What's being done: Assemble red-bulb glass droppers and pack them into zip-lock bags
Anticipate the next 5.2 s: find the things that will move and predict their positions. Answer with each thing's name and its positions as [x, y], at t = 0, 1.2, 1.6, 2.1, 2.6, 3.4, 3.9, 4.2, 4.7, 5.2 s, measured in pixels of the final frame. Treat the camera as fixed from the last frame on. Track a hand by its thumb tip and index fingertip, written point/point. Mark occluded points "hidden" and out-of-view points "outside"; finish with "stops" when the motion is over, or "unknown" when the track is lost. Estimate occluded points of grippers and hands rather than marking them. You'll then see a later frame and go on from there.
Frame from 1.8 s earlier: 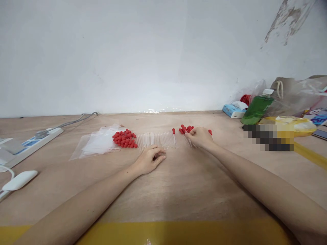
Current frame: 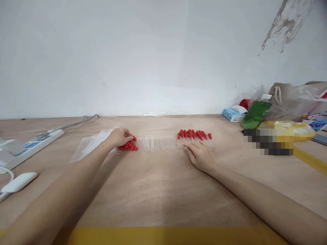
red rubber bulb: [133, 138] [159, 151] [162, 152] [163, 157] [163, 161] [189, 126] hidden hidden hidden hidden
clear glass tube: [183, 145] [178, 148] [172, 153] [172, 158] [172, 161] [193, 137] hidden hidden hidden hidden
clear glass tube: hidden hidden hidden hidden hidden hidden hidden [175, 143] [182, 140] [188, 150]
left hand: [132, 136]/[129, 137] [160, 153]/[160, 147] [163, 154]/[166, 152] [165, 158]/[167, 159] [167, 163]/[168, 163] [160, 159]/[162, 158] [161, 159]/[162, 158] [160, 159]/[162, 158] [133, 131]/[137, 130] [127, 135]/[131, 136]
right hand: [187, 148]/[183, 146] [186, 152]/[182, 150] [180, 155]/[176, 155] [179, 157]/[175, 159] [178, 160]/[176, 163] [193, 135]/[195, 141] [180, 139]/[182, 143] [177, 142]/[177, 140] [184, 143]/[184, 143] [188, 153]/[184, 149]

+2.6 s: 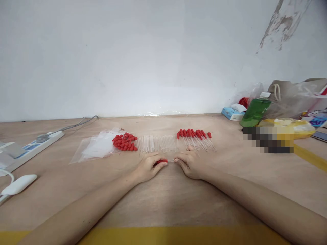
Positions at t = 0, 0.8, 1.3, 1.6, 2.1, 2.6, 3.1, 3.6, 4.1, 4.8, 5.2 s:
red rubber bulb: [162, 161] [187, 126] hidden hidden hidden hidden hidden hidden hidden hidden hidden
clear glass tube: [172, 161] [192, 137] hidden hidden hidden hidden hidden hidden hidden hidden hidden
red rubber bulb: hidden hidden hidden hidden hidden [129, 134] [136, 129] [163, 152] [165, 155] [165, 160] [164, 155]
clear glass tube: hidden hidden hidden [174, 143] [181, 140] [187, 149] [185, 148] [175, 150] [172, 155] [172, 159] [173, 157]
left hand: [166, 163]/[168, 163] [159, 159]/[161, 159] [160, 159]/[161, 159] [159, 159]/[161, 158] [132, 132]/[135, 131] [127, 136]/[130, 137] [138, 132]/[139, 132] [164, 152]/[167, 153] [166, 156]/[168, 157] [169, 161]/[170, 162] [165, 157]/[167, 152]
right hand: [177, 160]/[176, 163] [192, 135]/[194, 140] [179, 138]/[181, 143] [176, 142]/[177, 140] [183, 142]/[183, 143] [187, 153]/[183, 149] [187, 151]/[183, 148] [180, 153]/[176, 151] [178, 155]/[173, 154] [176, 159]/[176, 163] [177, 157]/[175, 160]

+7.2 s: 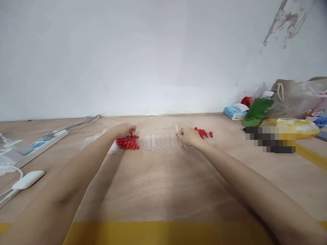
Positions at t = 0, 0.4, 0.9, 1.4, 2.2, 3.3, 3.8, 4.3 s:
red rubber bulb: [131, 132] [129, 130] [162, 152] [164, 153] [165, 160] [199, 132] hidden hidden
clear glass tube: [178, 134] [191, 137] [179, 148] [174, 153] [174, 159] [203, 140] hidden hidden
left hand: [129, 134]/[134, 133] [129, 134]/[131, 132] [168, 154]/[161, 150] [170, 157]/[168, 154] [170, 161]/[171, 161] [165, 156]/[166, 156] [145, 134]/[143, 134] [135, 134]/[128, 131]
right hand: [179, 134]/[182, 140] [191, 137]/[189, 135] [184, 151]/[180, 149] [180, 156]/[176, 154] [179, 159]/[178, 162] [194, 133]/[197, 135] [180, 140]/[182, 140] [180, 139]/[183, 143]

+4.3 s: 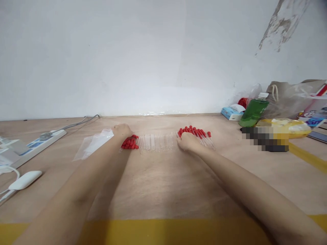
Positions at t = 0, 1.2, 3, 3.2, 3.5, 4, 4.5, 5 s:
red rubber bulb: hidden [163, 157] [175, 133] stops
clear glass tube: [178, 138] [172, 157] [176, 141] hidden hidden hidden hidden hidden
red rubber bulb: hidden hidden hidden hidden hidden [160, 151] [162, 156] [163, 160]
clear glass tube: hidden hidden hidden hidden [171, 140] [177, 145] [172, 156] [172, 160]
left hand: [134, 134]/[127, 131] [166, 159]/[168, 160] [150, 144]/[149, 146] unknown
right hand: [179, 139]/[181, 143] [179, 159]/[175, 160] [174, 136]/[177, 139] [173, 138]/[175, 140] [173, 137]/[174, 139] [185, 149]/[180, 147] [180, 158]/[176, 159] [179, 159]/[176, 160]

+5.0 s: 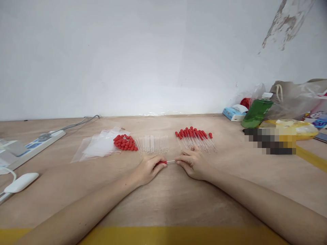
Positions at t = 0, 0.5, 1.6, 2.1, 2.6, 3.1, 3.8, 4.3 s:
red rubber bulb: [162, 162] [164, 163] [176, 133] hidden hidden hidden hidden hidden
red rubber bulb: hidden hidden hidden hidden hidden [149, 141] [160, 157] [161, 160]
clear glass tube: hidden hidden hidden [166, 142] [184, 144] [182, 147] [171, 157] [170, 160]
left hand: [166, 164]/[167, 165] [166, 165]/[168, 166] [161, 161]/[163, 162] [129, 131]/[126, 132] unknown
right hand: [179, 161]/[176, 163] [175, 163]/[176, 168] [170, 140]/[174, 143] [168, 141]/[170, 143] [188, 148]/[191, 153] [185, 150]/[182, 148] [177, 159]/[174, 159] [177, 159]/[173, 160]

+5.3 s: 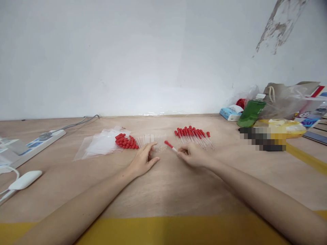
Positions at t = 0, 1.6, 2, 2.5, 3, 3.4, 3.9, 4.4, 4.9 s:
red rubber bulb: hidden hidden [161, 153] [161, 154] [162, 157] [162, 158] [164, 152] [176, 129] hidden
clear glass tube: hidden [173, 137] [175, 149] [170, 154] [171, 156] [170, 158] [173, 157] [179, 139] hidden
left hand: [159, 157]/[160, 145] [136, 129]/[133, 129] [162, 155]/[164, 153] [162, 155]/[164, 155] [164, 158]/[166, 158] [165, 160]/[166, 160] [161, 155]/[162, 145] [160, 156]/[161, 156] [140, 135]/[139, 136]
right hand: [179, 153]/[180, 158] [172, 134]/[173, 138] [182, 152]/[177, 150] [178, 156]/[174, 156] [178, 158]/[174, 158] [175, 157]/[175, 160] [179, 159]/[177, 163] [177, 135]/[180, 140] [165, 141]/[168, 142]

